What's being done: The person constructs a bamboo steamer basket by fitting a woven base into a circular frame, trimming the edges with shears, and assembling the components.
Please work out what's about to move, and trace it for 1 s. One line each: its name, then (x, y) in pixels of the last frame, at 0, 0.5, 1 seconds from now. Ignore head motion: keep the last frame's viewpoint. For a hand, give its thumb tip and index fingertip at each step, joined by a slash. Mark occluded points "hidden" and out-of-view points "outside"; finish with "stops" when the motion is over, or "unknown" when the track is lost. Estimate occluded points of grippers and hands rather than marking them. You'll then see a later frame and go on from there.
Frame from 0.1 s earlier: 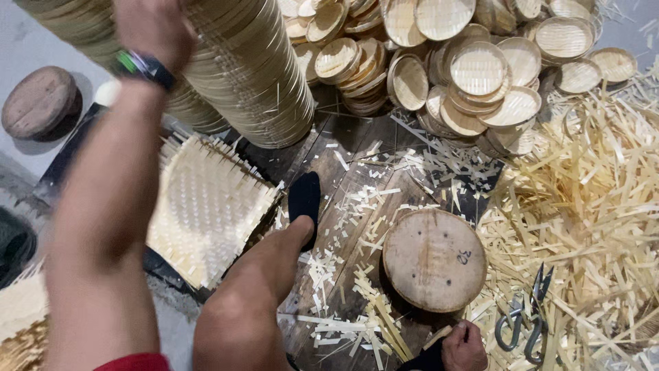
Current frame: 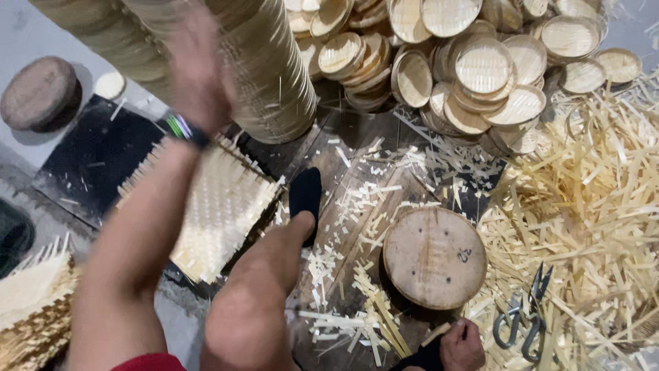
square woven bamboo mat: (209, 209) (193, 189) (297, 181)
left hand: (218, 84)/(210, 42) (232, 217)/(231, 207) (259, 200)/(269, 193)

